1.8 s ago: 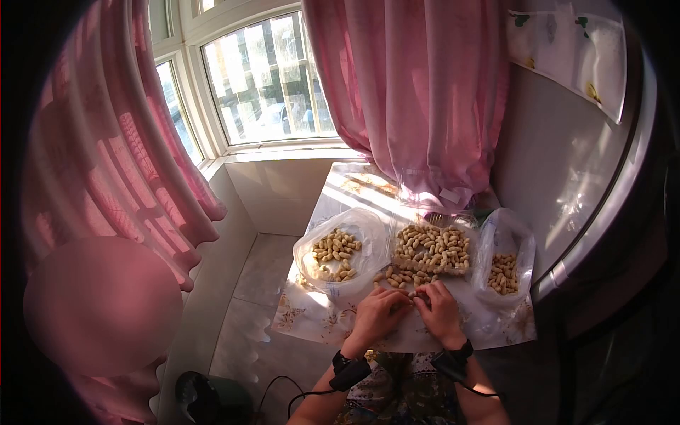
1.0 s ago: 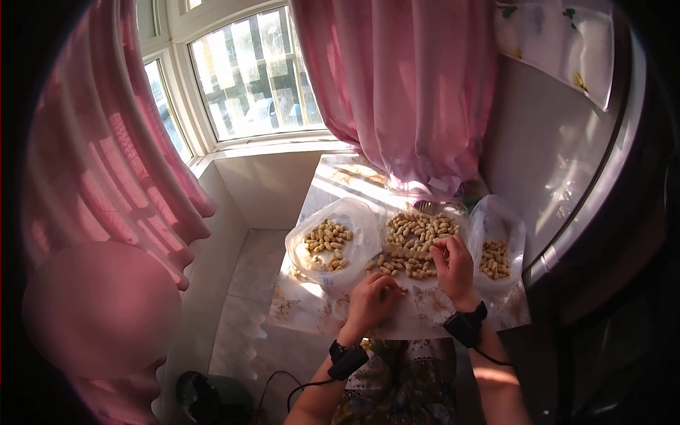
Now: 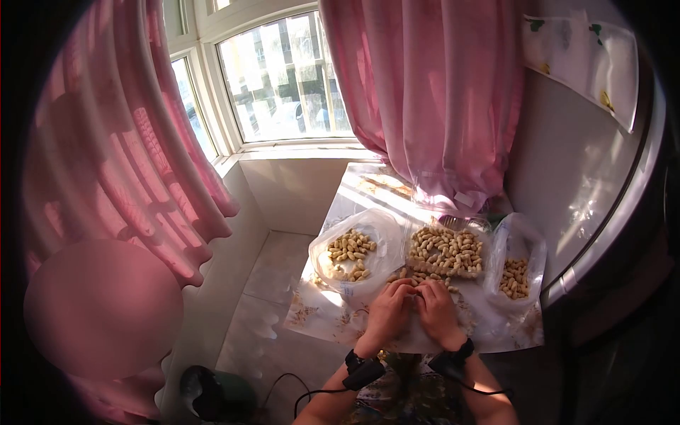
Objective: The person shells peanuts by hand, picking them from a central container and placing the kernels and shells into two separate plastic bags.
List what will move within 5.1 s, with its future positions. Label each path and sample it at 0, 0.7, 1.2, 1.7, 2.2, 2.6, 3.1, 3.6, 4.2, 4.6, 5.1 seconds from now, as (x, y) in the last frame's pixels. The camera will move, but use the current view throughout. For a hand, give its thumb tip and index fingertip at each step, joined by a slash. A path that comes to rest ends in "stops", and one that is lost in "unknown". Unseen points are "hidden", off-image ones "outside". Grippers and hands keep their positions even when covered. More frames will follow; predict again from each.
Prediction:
peanut in shell: hidden (416, 297) (418, 295) (417, 296) (418, 299) (419, 299) (425, 293) (456, 256) hidden hidden hidden

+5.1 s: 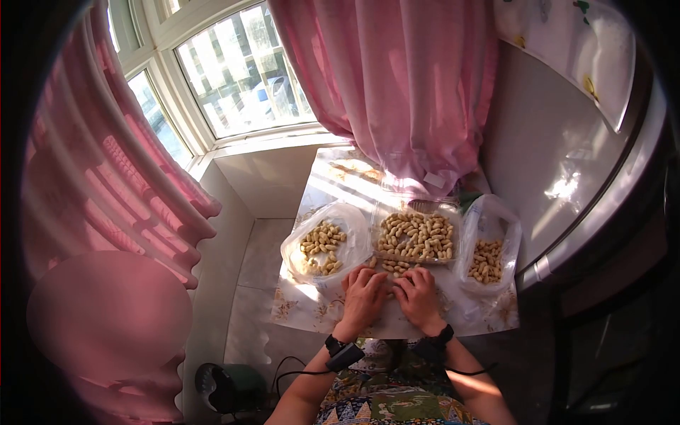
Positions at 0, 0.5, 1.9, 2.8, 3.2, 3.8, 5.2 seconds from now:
small pile of loose peanuts: (395, 268) (395, 268) (400, 273) (404, 273) (404, 275) (402, 278) (406, 281)
left hand: (384, 288)/(385, 275) (380, 286)/(382, 279) (385, 296)/(379, 266) (388, 300)/(387, 270) (398, 293)/(389, 266) (389, 296)/(375, 270) (393, 291)/(392, 277)
right hand: (395, 289)/(396, 281) (403, 287)/(405, 282) (424, 277)/(427, 273) (421, 285)/(420, 267) (417, 289)/(414, 266) (414, 287)/(418, 268) (421, 290)/(417, 272)

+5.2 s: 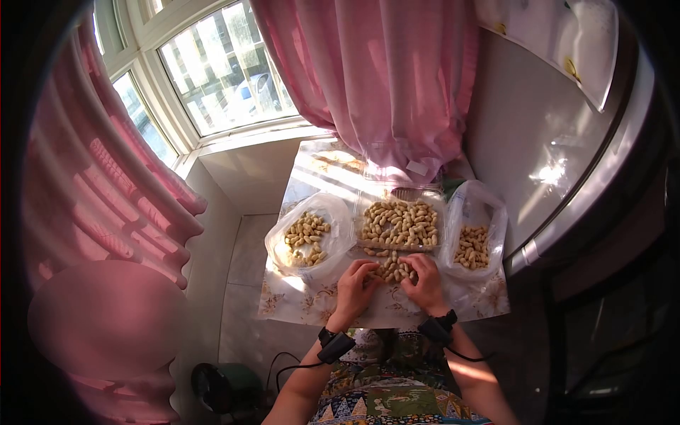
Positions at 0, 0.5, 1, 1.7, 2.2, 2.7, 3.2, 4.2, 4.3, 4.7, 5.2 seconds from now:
peanut in shell: hidden hidden hidden hidden hidden hidden hidden hidden hidden (389, 277) (415, 276)
right hand: (407, 278)/(402, 260) (409, 276)/(403, 261) (409, 275)/(404, 261) (394, 274)/(396, 258) (395, 274)/(396, 261) (397, 272)/(398, 260) (401, 271)/(403, 265) (398, 284)/(398, 277) (397, 283)/(398, 275) (394, 283)/(396, 276) (422, 276)/(411, 274)

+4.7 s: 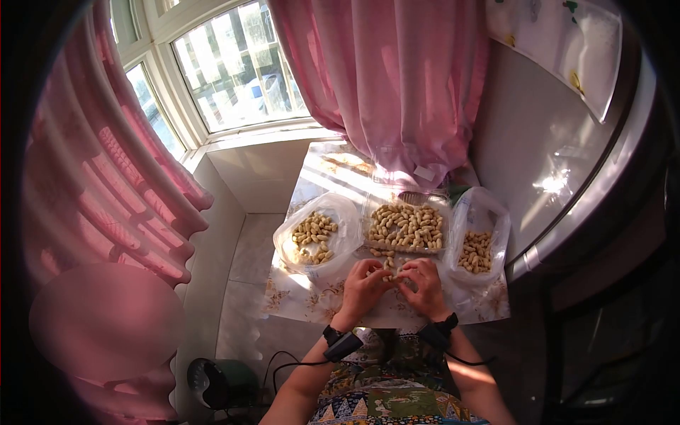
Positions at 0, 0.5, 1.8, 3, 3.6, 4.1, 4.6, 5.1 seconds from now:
peanut in shell: (394, 277) (420, 277) (395, 306) (426, 252) (434, 234) hidden hidden hidden
left hand: (390, 284)/(388, 271) (382, 274)/(378, 269) (388, 305)/(395, 303) (373, 290)/(376, 288) (373, 291)/(374, 290) (374, 291)/(376, 290) (382, 282)/(380, 272) (386, 286)/(383, 272)
right hand: (399, 284)/(401, 276) (427, 277)/(416, 275) (392, 313)/(401, 307) (425, 256)/(429, 253) (432, 237)/(437, 232) (411, 277)/(413, 268) (406, 285)/(407, 267) (402, 286)/(403, 267)

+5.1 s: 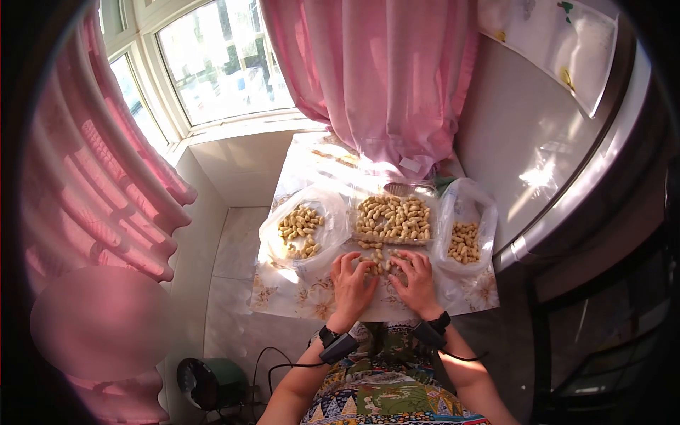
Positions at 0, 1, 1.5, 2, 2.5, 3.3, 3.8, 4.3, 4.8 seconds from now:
peanut in shell: hidden (379, 274) (381, 274) (385, 271) (406, 231) hidden hidden hidden hidden
peanut in shell: hidden hidden hidden hidden hidden (381, 269) (378, 271) (389, 268) (459, 245)
left hand: (376, 279)/(372, 264) (377, 276)/(374, 271) (374, 273)/(372, 269) (370, 270)/(368, 268) (369, 271)/(367, 269) (377, 277)/(377, 264) (376, 277)/(375, 270) (372, 276)/(373, 270) (361, 276)/(366, 267)
right hand: (391, 278)/(392, 259) (383, 283)/(385, 275) (385, 282)/(388, 275) (390, 276)/(393, 270) (406, 235)/(412, 228) (384, 277)/(386, 270) (382, 280)/(386, 273) (392, 273)/(396, 267) (459, 248)/(465, 242)

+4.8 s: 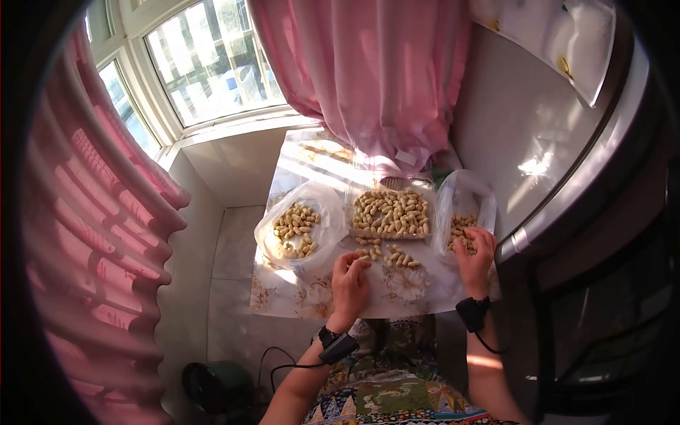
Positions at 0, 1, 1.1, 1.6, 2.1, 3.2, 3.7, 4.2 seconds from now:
small pile of loose peanuts: (391, 258) (366, 253) (366, 254) (364, 256) (366, 255) (381, 266) (381, 266) (390, 265)
left hand: (360, 273)/(365, 264) (368, 272)/(364, 249) (367, 271)/(362, 248) (368, 270)/(361, 245) (369, 272)/(360, 245) (373, 277)/(370, 256) (369, 276)/(370, 262) (372, 276)/(367, 267)
right hand: (459, 241)/(465, 235) (374, 258)/(372, 242) (373, 257)/(370, 242) (370, 257)/(366, 248) (373, 258)/(368, 243) (394, 265)/(390, 254) (382, 278)/(382, 260) (383, 279)/(381, 264)

